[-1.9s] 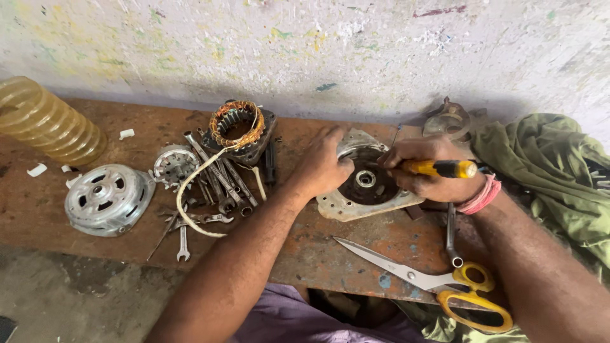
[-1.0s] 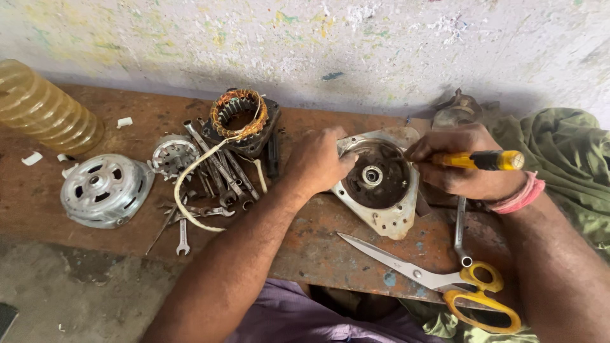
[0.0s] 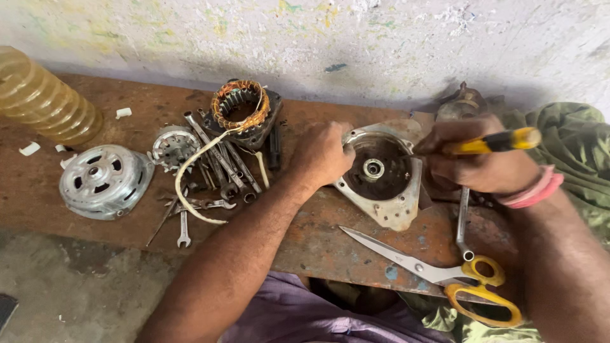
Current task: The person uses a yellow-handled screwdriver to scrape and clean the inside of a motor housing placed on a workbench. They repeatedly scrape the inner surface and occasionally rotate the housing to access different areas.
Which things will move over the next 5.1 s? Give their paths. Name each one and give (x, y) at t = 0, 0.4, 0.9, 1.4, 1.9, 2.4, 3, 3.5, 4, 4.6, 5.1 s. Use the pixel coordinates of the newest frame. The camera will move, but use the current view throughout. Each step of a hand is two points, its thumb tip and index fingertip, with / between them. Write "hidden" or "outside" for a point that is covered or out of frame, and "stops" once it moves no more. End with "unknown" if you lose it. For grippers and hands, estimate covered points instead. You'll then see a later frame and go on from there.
yellow-handled screwdriver: (465, 148) (462, 152) (436, 156) (419, 152) (428, 152) (454, 143) (415, 156) (419, 153) (441, 149) (450, 142) (432, 138)
right hand: (421, 158)/(423, 162) (423, 160)/(414, 153) (403, 160)/(402, 156) (399, 157)/(402, 157) (399, 157)/(400, 157) (409, 156)/(412, 159) (397, 159)/(396, 157) (398, 156)/(399, 154) (404, 155)/(410, 156) (411, 153)/(410, 151) (404, 147)/(408, 148)

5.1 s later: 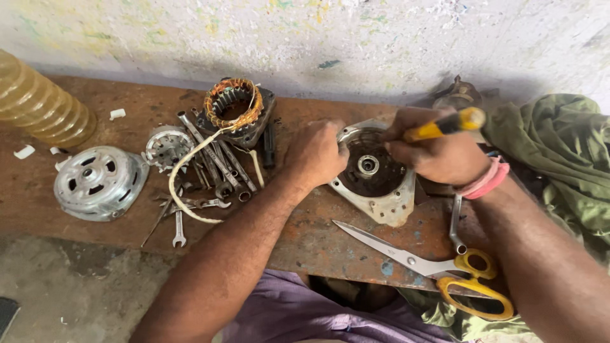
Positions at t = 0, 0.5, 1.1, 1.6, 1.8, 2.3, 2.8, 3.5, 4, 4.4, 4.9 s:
yellow-handled screwdriver: (423, 132) (431, 129) (453, 132) (431, 143) (440, 144) (430, 138) (431, 146) (432, 148) (430, 146) (433, 149) (438, 143)
right hand: (396, 143)/(399, 143) (388, 143)/(397, 151) (409, 146)/(414, 148) (393, 141)/(398, 143) (397, 153)/(399, 151) (399, 150)/(399, 146) (391, 150)/(399, 144) (393, 153)/(400, 151) (399, 158)/(402, 153) (402, 158)/(399, 163) (398, 153)/(403, 156)

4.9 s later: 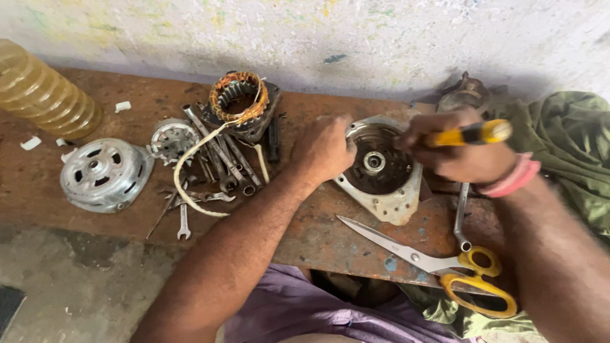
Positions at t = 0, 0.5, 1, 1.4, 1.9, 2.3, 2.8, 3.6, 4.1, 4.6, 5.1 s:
yellow-handled screwdriver: (444, 139) (466, 133) (448, 147) (423, 150) (436, 152) (448, 147) (466, 146) (434, 156) (440, 155) (448, 155) (431, 166)
triangular metal motor housing: (376, 166) (376, 162) (371, 165) (367, 163) (368, 165) (370, 166) (370, 167) (370, 167) (372, 166) (370, 166) (359, 159)
left hand: (352, 145)/(348, 127) (351, 157)/(346, 127) (346, 150)/(338, 135) (338, 148)/(334, 108) (344, 142)/(342, 105) (346, 143)/(345, 105) (345, 143)/(349, 106) (347, 141)/(348, 109) (352, 142)/(347, 107) (345, 141)/(346, 104) (336, 141)/(324, 95)
right hand: (402, 149)/(408, 152) (424, 144)/(420, 135) (414, 153)/(419, 149) (403, 153)/(401, 145) (408, 159)/(403, 155) (419, 160)/(413, 159) (417, 161)/(425, 163) (409, 159)/(409, 157) (409, 156)/(416, 161) (418, 161)/(419, 157) (409, 167)/(405, 160)

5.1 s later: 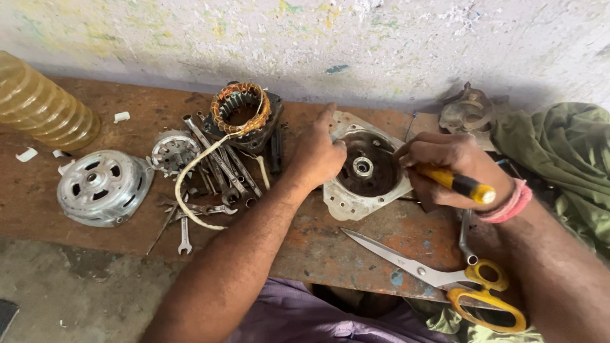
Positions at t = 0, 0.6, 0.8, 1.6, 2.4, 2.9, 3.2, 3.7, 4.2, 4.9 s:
yellow-handled screwdriver: (437, 175) (416, 168) (439, 169) (441, 164) (429, 168) (446, 172) (414, 168) (444, 169) (449, 163) (459, 169)
left hand: (340, 150)/(329, 103) (340, 146)/(333, 106) (344, 143)/(338, 97) (345, 142)/(332, 107) (349, 142)/(339, 122) (344, 145)/(336, 131) (346, 143)/(334, 123) (343, 145)/(337, 132) (350, 147)/(343, 129) (353, 147)/(343, 123)
right hand: (414, 176)/(411, 169) (400, 169)/(394, 161) (412, 168)/(406, 163) (412, 170)/(405, 164) (414, 177)/(409, 165) (414, 184)/(410, 173) (404, 174)/(403, 171) (413, 171)/(408, 167) (410, 164)/(414, 172) (417, 173)/(418, 175)

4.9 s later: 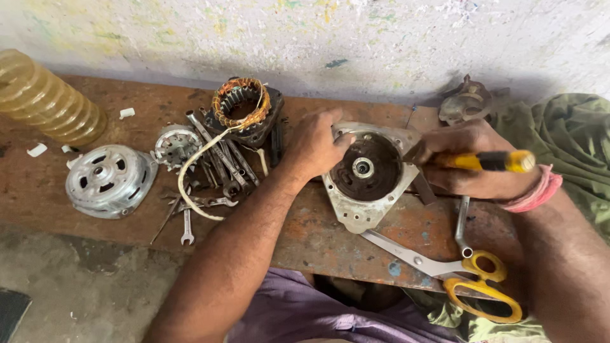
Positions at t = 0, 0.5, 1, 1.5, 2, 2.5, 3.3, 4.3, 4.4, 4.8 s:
yellow-handled screwdriver: (459, 161) (436, 161) (447, 162) (447, 158) (425, 155) (438, 148) (430, 154) (448, 148) (451, 153) (443, 161)
right hand: (416, 166)/(418, 168) (420, 168)/(416, 165) (414, 179)/(413, 172) (415, 158)/(412, 159) (398, 154)/(398, 157) (399, 156)/(403, 154) (399, 158)/(401, 156) (409, 156)/(417, 157) (405, 156)/(409, 157) (410, 158)/(412, 166)

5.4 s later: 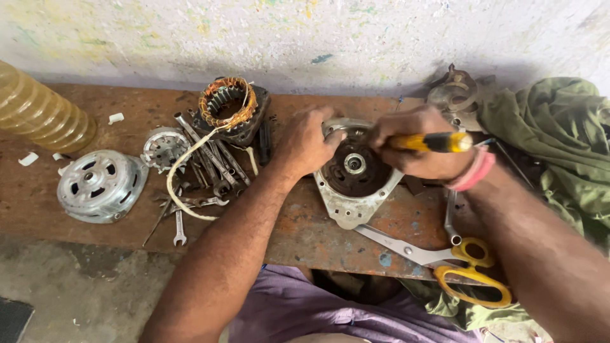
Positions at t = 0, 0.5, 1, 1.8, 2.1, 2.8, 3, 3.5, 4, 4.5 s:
yellow-handled screwdriver: (410, 142) (439, 133) (425, 140) (518, 95) (509, 97) (526, 84) (534, 88) (570, 74) (574, 69) (495, 107)
triangular metal motor housing: (356, 167) (358, 167) (357, 169) (356, 164) (334, 150) (328, 153) (340, 148) (340, 148) (340, 148) (332, 149)
left hand: (344, 137)/(337, 119) (345, 137)/(340, 116) (346, 136)/(341, 114) (335, 134)/(328, 116) (324, 110)/(328, 86) (325, 122)/(330, 103) (411, 114)/(404, 106) (438, 127)/(429, 138) (414, 181)/(438, 173) (320, 128)/(292, 108)
right hand: (385, 143)/(387, 150) (390, 143)/(392, 142) (389, 152)/(391, 146) (457, 93)/(462, 100) (448, 99)/(450, 103) (473, 78)/(459, 89) (479, 88)/(466, 99) (535, 67)/(516, 90) (523, 64)/(513, 84) (437, 130)/(437, 122)

